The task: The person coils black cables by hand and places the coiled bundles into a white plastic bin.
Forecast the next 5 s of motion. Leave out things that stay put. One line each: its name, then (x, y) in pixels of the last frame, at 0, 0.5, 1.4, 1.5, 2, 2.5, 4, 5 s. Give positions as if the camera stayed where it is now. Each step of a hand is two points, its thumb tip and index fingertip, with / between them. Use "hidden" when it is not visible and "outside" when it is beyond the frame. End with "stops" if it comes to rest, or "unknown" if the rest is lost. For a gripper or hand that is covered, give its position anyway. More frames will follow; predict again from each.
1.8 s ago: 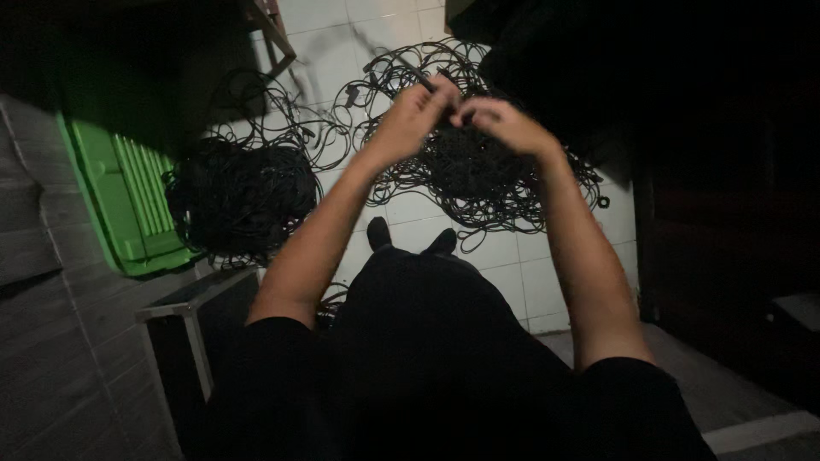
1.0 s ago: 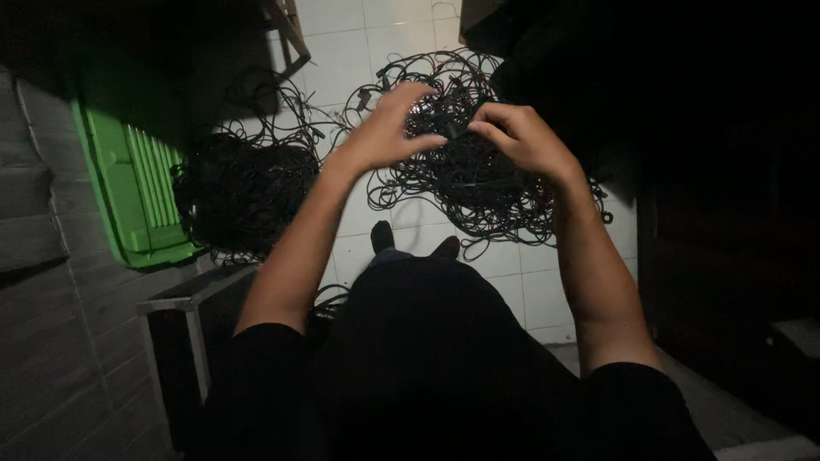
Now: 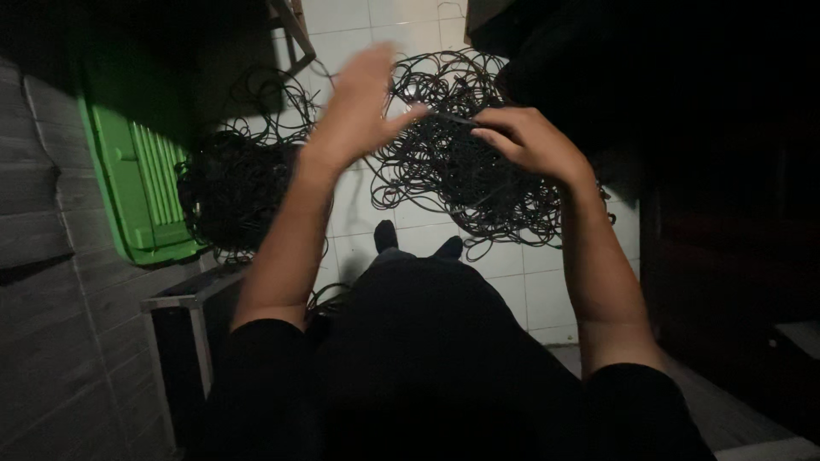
black cable: (446, 117) (463, 140) (459, 106) (448, 99) (427, 107) (381, 85) (383, 83) (375, 108)
left hand: (426, 113)/(397, 52) (455, 144)/(432, 156) (452, 119)/(445, 130) (429, 89)/(431, 105) (428, 103)/(418, 58) (315, 63)/(329, 79) (221, 44)/(238, 65) unknown
right hand: (477, 136)/(475, 127) (471, 166)/(467, 164) (465, 117)/(470, 125) (461, 129)/(463, 128) (439, 128)/(436, 120) (434, 131)/(443, 132) (505, 46)/(505, 43) (438, 147)/(434, 141)

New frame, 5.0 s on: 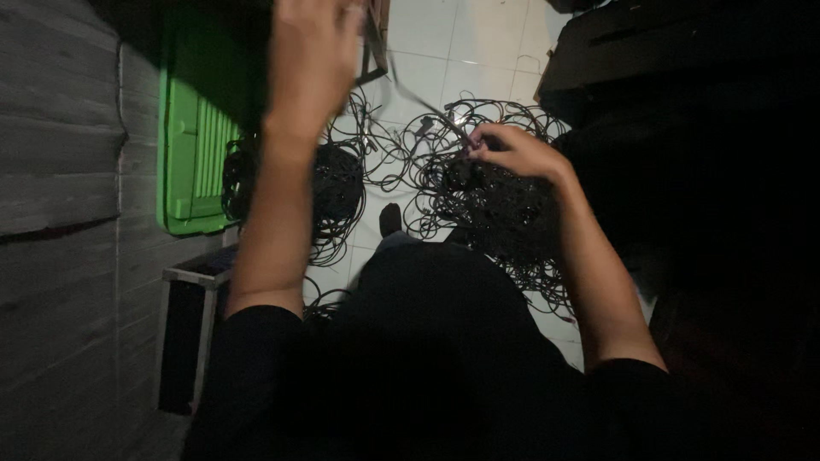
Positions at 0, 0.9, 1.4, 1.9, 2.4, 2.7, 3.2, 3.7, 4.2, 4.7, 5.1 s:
black cable: (423, 102) (487, 79) (455, 132) (530, 102) (535, 95) (519, 114) (486, 103) (523, 97) (485, 63) (510, 102) (435, 24)
right hand: (474, 156)/(470, 149) (690, 94)/(682, 97) (576, 119)/(576, 109) (601, 80)/(598, 77) (658, 73)/(661, 73) (626, 78)/(632, 68) (648, 99)/(647, 94) (603, 82)/(600, 81) (648, 87)/(650, 78) (520, 108)/(522, 103) (521, 110)/(522, 114)

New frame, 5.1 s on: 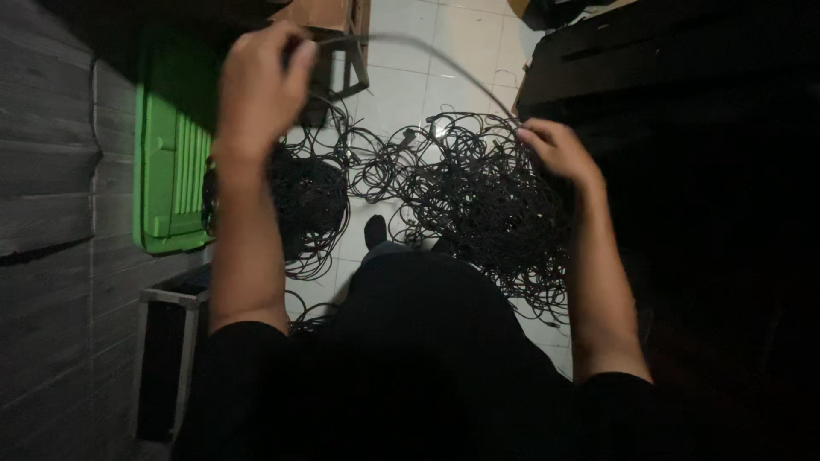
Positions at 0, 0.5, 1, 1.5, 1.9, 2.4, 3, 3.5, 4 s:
black cable: (433, 53) (477, 127) (443, 96) (490, 133) (433, 113) (453, 183) (411, 162) (434, 209) (448, 218)
left hand: (319, 49)/(311, 42) (472, 141)/(450, 141) (375, 103)/(364, 101) (487, 155)/(482, 137) (346, 99)/(347, 118) (413, 169)/(412, 166) (346, 127)/(346, 140) (436, 194)/(447, 204) (445, 214)/(426, 239)
right hand: (515, 134)/(516, 137) (484, 153)/(478, 147) (506, 165)/(503, 168) (491, 143)/(486, 148) (513, 160)/(523, 169) (491, 199)/(494, 205) (484, 218)/(479, 204) (435, 223)/(440, 205) (445, 220)/(438, 206)

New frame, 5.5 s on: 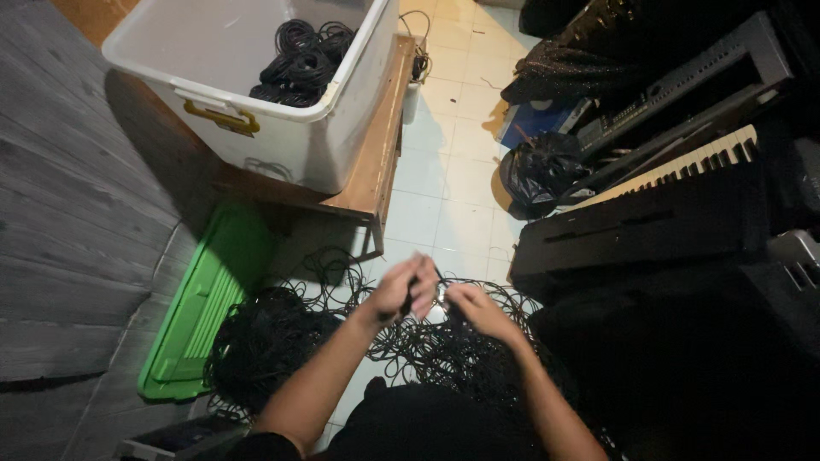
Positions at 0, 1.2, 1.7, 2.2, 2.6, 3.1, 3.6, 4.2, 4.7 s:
black cable: (413, 289) (429, 282) (371, 231) (393, 248) (428, 310) (376, 254) (388, 238) (418, 275) (329, 223)
left hand: (417, 253)/(421, 277) (433, 242)/(438, 266) (358, 196)/(368, 212) (423, 251)/(411, 264) (444, 308)/(429, 325) (374, 211)/(376, 235) (412, 239)/(400, 262) (426, 266)/(429, 287) (340, 205)/(350, 226)
right hand: (448, 293)/(448, 308) (460, 274)/(455, 283) (428, 316)/(424, 315) (453, 305)/(443, 290) (458, 287)/(448, 276) (422, 312)/(419, 315) (458, 300)/(452, 291) (444, 293)/(440, 305) (440, 318)/(446, 325)

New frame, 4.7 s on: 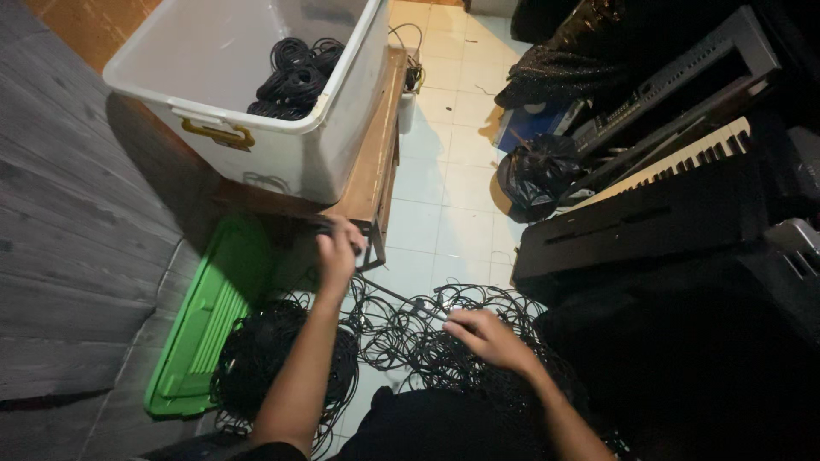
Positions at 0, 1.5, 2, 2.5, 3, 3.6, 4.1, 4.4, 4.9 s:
black cable: (336, 236) (398, 256) (414, 306) (359, 250) (434, 327) (378, 280) (337, 243) (384, 258) (421, 308)
left hand: (346, 217)/(357, 238) (420, 257)/(411, 279) (422, 281)/(420, 300) (355, 230)/(367, 247) (449, 318)/(441, 338) (365, 241)/(378, 263) (356, 231)/(358, 241) (414, 265)/(405, 279) (431, 293)/(432, 308)
right hand: (448, 326)/(455, 333) (451, 303)/(447, 295) (451, 291)/(446, 297) (427, 343)/(421, 328) (462, 309)/(457, 303) (429, 329)/(434, 341) (427, 346)/(431, 344) (470, 316)/(466, 312) (454, 298)/(449, 307)

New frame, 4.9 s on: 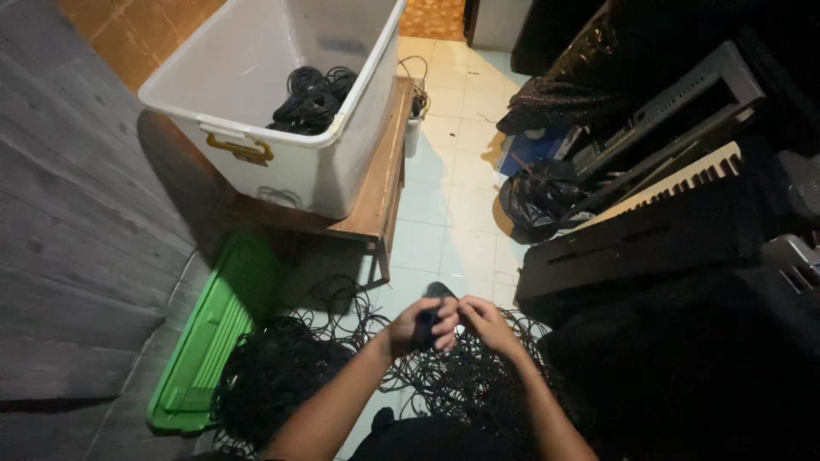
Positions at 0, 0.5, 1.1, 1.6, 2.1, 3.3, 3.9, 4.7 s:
black cable: (429, 318) (417, 308) (389, 266) (440, 327) (419, 307) (435, 308) (394, 284) (441, 315)
left hand: (438, 302)/(440, 317) (427, 298)/(433, 306) (427, 273)/(414, 277) (452, 331)/(449, 341) (426, 292)/(427, 306) (450, 303)/(441, 326) (398, 276)/(403, 282) (466, 327)/(457, 334)
right hand: (462, 306)/(457, 315) (459, 301)/(454, 310) (458, 334)/(454, 328) (465, 309)/(463, 316) (452, 316)/(447, 319) (475, 312)/(472, 307) (451, 330)/(448, 335) (468, 329)/(467, 316)

